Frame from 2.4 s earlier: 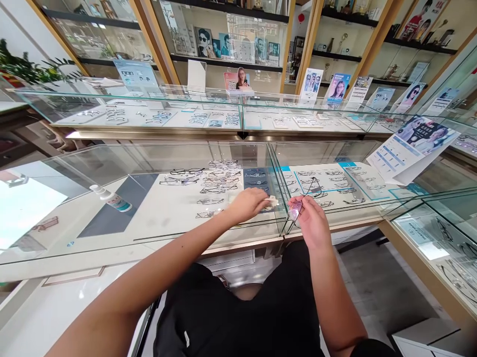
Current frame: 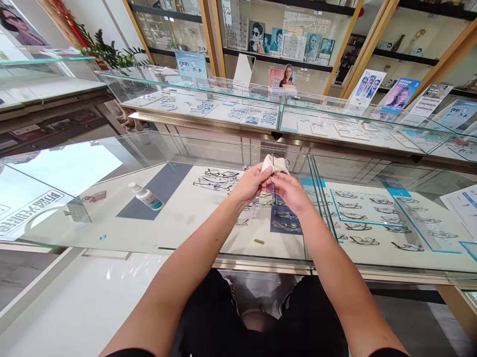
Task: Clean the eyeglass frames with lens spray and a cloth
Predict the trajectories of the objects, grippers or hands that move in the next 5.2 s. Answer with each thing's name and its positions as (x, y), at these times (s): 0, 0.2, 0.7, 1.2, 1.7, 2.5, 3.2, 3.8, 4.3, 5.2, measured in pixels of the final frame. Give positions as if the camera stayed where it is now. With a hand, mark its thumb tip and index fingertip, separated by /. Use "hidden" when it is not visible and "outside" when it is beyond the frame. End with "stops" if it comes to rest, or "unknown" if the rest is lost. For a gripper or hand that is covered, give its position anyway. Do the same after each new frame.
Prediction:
cream cleaning cloth: (274, 165) (274, 167) (274, 166) (273, 168) (273, 170) (272, 165) (273, 165) (273, 165) (269, 167) (279, 186)
thin dark-framed eyeglasses: (274, 177) (274, 180) (275, 179) (271, 180) (269, 181) (271, 178) (273, 177) (274, 177) (269, 178) (281, 166)
left hand: (276, 168)/(273, 172) (275, 169)/(271, 173) (277, 175)/(276, 168) (272, 163)/(273, 168) (268, 160)/(269, 173) (272, 167)/(271, 166) (275, 173)/(275, 166) (273, 169)/(274, 170) (261, 154)/(268, 165) (282, 174)/(282, 188)
right hand: (270, 178)/(267, 183) (269, 178)/(266, 185) (274, 178)/(271, 185) (272, 179)/(270, 188) (268, 181)/(265, 188) (271, 179)/(267, 185) (273, 178)/(268, 185) (274, 179)/(269, 186) (269, 180)/(265, 187) (283, 171)/(276, 172)

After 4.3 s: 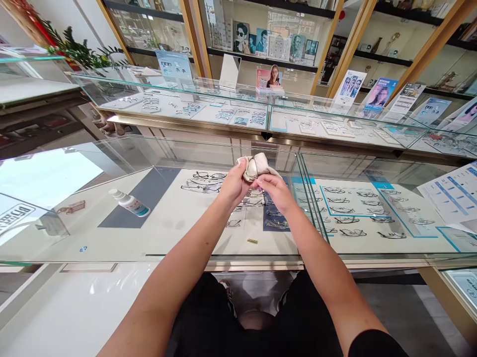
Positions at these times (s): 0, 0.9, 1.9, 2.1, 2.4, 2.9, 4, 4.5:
cream cleaning cloth: (256, 167) (265, 185) (269, 187) (269, 184) (265, 186) (269, 186) (274, 178) (265, 193)
thin dark-framed eyeglasses: (256, 178) (268, 166) (271, 167) (272, 168) (268, 169) (270, 167) (286, 162) (293, 166)
left hand: (247, 154)/(255, 165) (269, 173)/(270, 187) (274, 183)/(274, 183) (275, 182)/(274, 179) (266, 171)/(269, 180) (274, 182)/(274, 180) (280, 184)/(286, 182) (253, 171)/(259, 177)
right hand: (256, 179)/(253, 187) (269, 170)/(263, 172) (273, 168)/(268, 170) (272, 169)/(269, 171) (269, 170)/(269, 175) (271, 168)/(269, 171) (282, 163)/(281, 165) (293, 159)/(292, 161)

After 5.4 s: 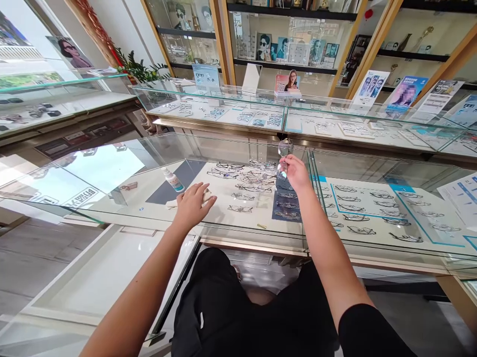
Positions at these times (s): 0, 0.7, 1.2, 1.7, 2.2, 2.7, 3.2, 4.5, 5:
thin dark-framed eyeglasses: (283, 160) (276, 168) (272, 169) (270, 167) (273, 166) (265, 169) (267, 108) (270, 36) (263, 88)
left hand: (214, 196)/(210, 186) (275, 180)/(272, 149) (272, 176)/(267, 154) (268, 173)/(263, 148) (259, 179)/(251, 160) (266, 176)/(257, 154) (254, 132)/(218, 89) (253, 58)/(215, 13) (253, 91)/(227, 75)
right hand: (285, 159)/(286, 161) (283, 175)/(286, 177) (278, 176)/(280, 178) (273, 172)/(274, 173) (276, 169)/(276, 170) (271, 170)/(274, 173) (318, 122)/(306, 96) (330, 43)/(322, 34) (302, 85)/(298, 79)

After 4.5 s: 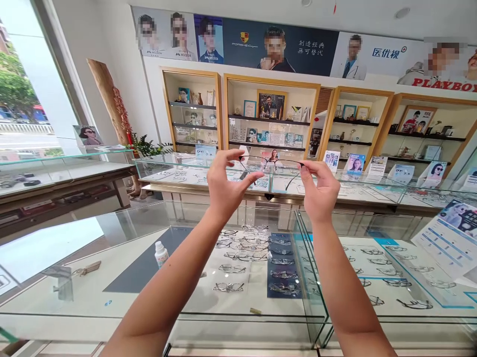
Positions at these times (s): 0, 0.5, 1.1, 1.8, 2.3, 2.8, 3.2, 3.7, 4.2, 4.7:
thin dark-framed eyeglasses: (273, 165) (265, 179) (262, 178) (261, 178) (260, 176) (260, 178) (259, 178) (261, 179) (261, 181) (262, 190)
left hand: (265, 174)/(245, 155) (258, 181)/(242, 172) (259, 182)/(240, 173) (257, 181)/(240, 173) (256, 182)/(239, 170) (256, 182)/(239, 170) (256, 182)/(239, 170) (256, 184)/(242, 171) (255, 185)/(246, 170) (260, 193)/(255, 175)
right hand: (303, 168)/(298, 164) (290, 177)/(287, 173) (286, 183)/(285, 173) (278, 184)/(282, 173) (277, 184)/(281, 171) (278, 184)/(280, 172) (280, 182)/(280, 173) (283, 180)/(282, 180) (281, 182)/(279, 182) (268, 190)/(267, 190)

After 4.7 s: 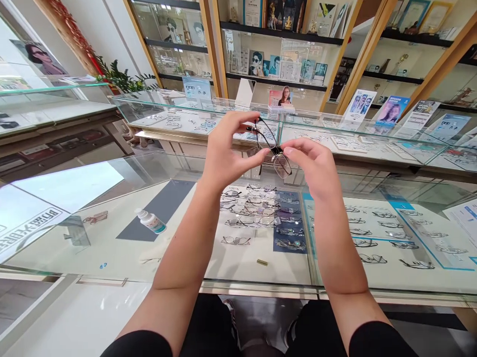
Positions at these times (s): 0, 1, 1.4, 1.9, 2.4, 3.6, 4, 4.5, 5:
thin dark-framed eyeglasses: (274, 148) (259, 156) (226, 202) (229, 238) (218, 211) hidden hidden hidden (221, 212)
thin dark-framed eyeglasses: hidden hidden hidden hidden hidden (224, 199) (224, 198) (235, 200) (277, 251)
left hand: (270, 152)/(263, 117) (243, 165)/(242, 167) (229, 215)/(231, 214) (230, 245)/(226, 242) (215, 221)/(215, 217) (215, 207)/(217, 202) (215, 203)/(214, 200) (238, 206)/(229, 204) (278, 252)/(273, 252)
right hand: (285, 149)/(283, 148) (261, 163)/(261, 166) (232, 212)/(228, 215) (261, 261)/(259, 251) (307, 253)/(304, 251) (321, 250)/(321, 256) (330, 247)/(330, 259) (333, 247)/(323, 259) (292, 246)/(293, 254)

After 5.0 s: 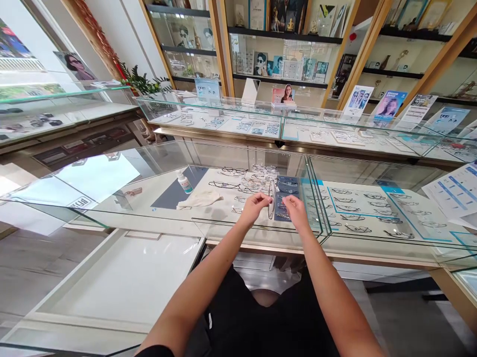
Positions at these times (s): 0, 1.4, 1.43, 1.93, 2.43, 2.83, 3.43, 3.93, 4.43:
thin dark-framed eyeglasses: (271, 199) (255, 193) (255, 193) (262, 200) (269, 209) (269, 210) (273, 210) (272, 209) (277, 214)
left hand: (272, 197)/(268, 202) (253, 193)/(250, 198) (253, 193)/(250, 198) (258, 198)/(256, 201) (267, 205)/(264, 209) (267, 205)/(264, 209) (271, 208)/(270, 212) (271, 207)/(270, 210) (274, 216)/(274, 218)
right hand: (282, 197)/(284, 206) (280, 199)/(281, 205) (280, 199)/(281, 205) (278, 201)/(278, 202) (269, 207)/(275, 204) (267, 210)/(274, 204) (299, 194)/(295, 206) (292, 216)/(286, 215) (272, 222)/(268, 217)

